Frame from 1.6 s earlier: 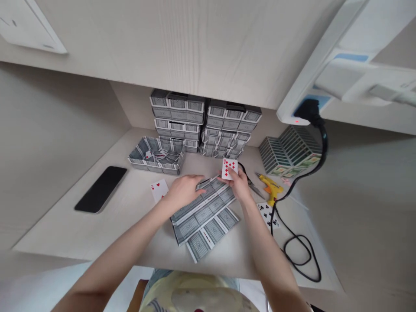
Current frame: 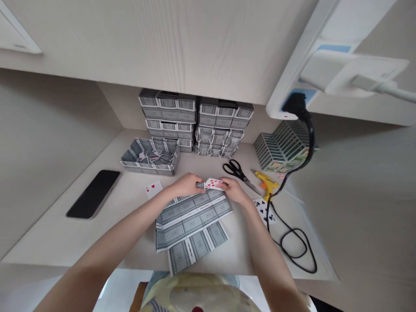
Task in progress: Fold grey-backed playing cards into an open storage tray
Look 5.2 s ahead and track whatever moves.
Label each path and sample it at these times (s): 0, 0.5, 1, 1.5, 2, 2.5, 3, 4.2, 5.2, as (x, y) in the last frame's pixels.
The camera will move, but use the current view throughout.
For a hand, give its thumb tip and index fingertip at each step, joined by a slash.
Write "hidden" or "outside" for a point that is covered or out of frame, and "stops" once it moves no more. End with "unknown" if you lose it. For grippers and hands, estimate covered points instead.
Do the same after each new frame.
red many-pip playing card: (214, 185) (212, 185) (209, 185) (209, 185) (209, 186) (209, 185) (210, 187) (209, 191) hidden
right hand: (217, 185)/(218, 189) (214, 184)/(214, 188) (210, 184)/(210, 188) (213, 185)/(208, 185) (211, 186)/(212, 188) (208, 187)/(211, 189) (210, 188)/(213, 190) (208, 195)/(210, 201) (204, 191)/(205, 193)

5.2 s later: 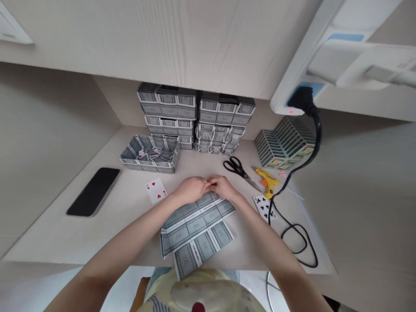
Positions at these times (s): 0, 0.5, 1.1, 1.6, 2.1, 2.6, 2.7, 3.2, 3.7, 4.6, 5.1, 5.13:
unfinished grey playing-card tray: (196, 226) (195, 226) (197, 220) (196, 222) (193, 213) (194, 213) (193, 213) (194, 213) (194, 218) stops
red many-pip playing card: hidden hidden (209, 181) (210, 182) (207, 178) (208, 179) (208, 179) (208, 179) (210, 181) (204, 174) stops
left hand: (211, 185)/(204, 188) (209, 186)/(204, 188) (201, 182)/(204, 177) (207, 191)/(203, 185) (211, 206)/(212, 197) unknown
right hand: (205, 188)/(206, 190) (209, 188)/(206, 190) (209, 190)/(213, 174) (211, 184)/(214, 185) (213, 177)/(215, 180) (213, 175)/(218, 179) (213, 175)/(218, 179) (216, 175)/(220, 179) (216, 182)/(217, 179) (217, 184)/(220, 182) (217, 184)/(216, 178) (217, 184)/(216, 177)

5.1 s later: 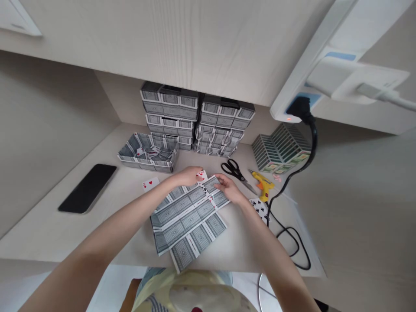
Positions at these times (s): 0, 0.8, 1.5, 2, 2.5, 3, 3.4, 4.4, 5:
unfinished grey playing-card tray: (189, 219) (194, 226) (205, 223) stops
right hand: (214, 186)/(213, 179) (214, 184)/(206, 182) (210, 179)/(203, 178) (206, 181)/(203, 177) (205, 181)/(202, 176) (212, 179)/(211, 178) (213, 179)/(210, 181) stops

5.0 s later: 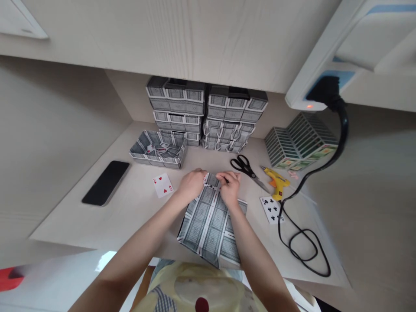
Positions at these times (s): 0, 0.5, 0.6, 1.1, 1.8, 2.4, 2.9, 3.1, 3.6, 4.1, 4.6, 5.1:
left hand: (203, 179)/(207, 180) (205, 175)/(206, 177) (204, 176)/(206, 177) (200, 180)/(203, 181) (201, 178)/(201, 181) (202, 179)/(201, 182) (203, 176)/(202, 179) (203, 178)/(201, 181) (198, 181)/(201, 181) (200, 180)/(202, 172) (203, 187)/(203, 178) (198, 189)/(205, 180)

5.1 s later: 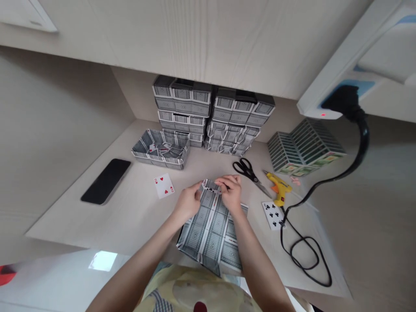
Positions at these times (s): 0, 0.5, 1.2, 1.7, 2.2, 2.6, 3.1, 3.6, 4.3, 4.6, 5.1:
unfinished grey playing-card tray: (211, 227) (211, 224) (211, 224) (211, 223) (211, 219) (211, 218) (211, 218) (202, 217) (202, 218) (201, 217) (214, 216)
left hand: (200, 192)/(207, 183) (201, 186)/(205, 181) (205, 190)/(205, 177) (203, 189)/(209, 183) (212, 226)/(217, 205) (210, 232)/(216, 203) (212, 224)/(217, 206) (201, 183)/(203, 183) (202, 186)/(205, 183) (206, 179)/(208, 177) (199, 180)/(202, 178)
right hand: (218, 181)/(215, 183) (220, 186)/(212, 182) (219, 187)/(213, 182) (217, 188)/(211, 182) (217, 183)/(214, 185) (218, 180)/(219, 188) (216, 185)/(215, 183) (217, 187)/(212, 186) (218, 183)/(214, 174) (228, 179)/(220, 179) (223, 172)/(217, 171)

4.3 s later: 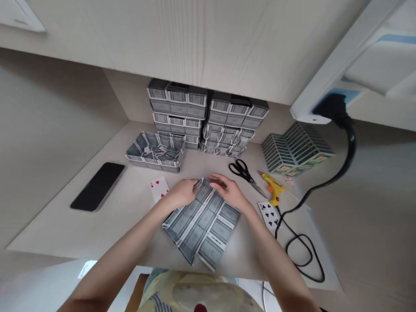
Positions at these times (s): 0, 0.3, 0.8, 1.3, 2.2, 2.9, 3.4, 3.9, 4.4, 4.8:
unfinished grey playing-card tray: (200, 221) (199, 220) (211, 219) (212, 218) (211, 220) (203, 222) (204, 221) (204, 222) (205, 222) (207, 222)
two of hearts playing card: (160, 188) (160, 188) (160, 188) (164, 190) (232, 184) (225, 189) (222, 190) (219, 188) (217, 186) (214, 185)
left hand: (199, 188)/(202, 185) (204, 182)/(205, 179) (196, 182)/(199, 180) (167, 198)/(160, 179) (217, 184)/(217, 180) (202, 188)/(202, 192) (201, 188)/(203, 191) (204, 189)/(206, 190) stops
right hand: (215, 185)/(211, 176) (225, 181)/(217, 181) (220, 174)/(214, 173) (235, 185)/(232, 183) (232, 187)/(229, 187) (230, 191)/(227, 192) (230, 194)/(223, 193) unknown

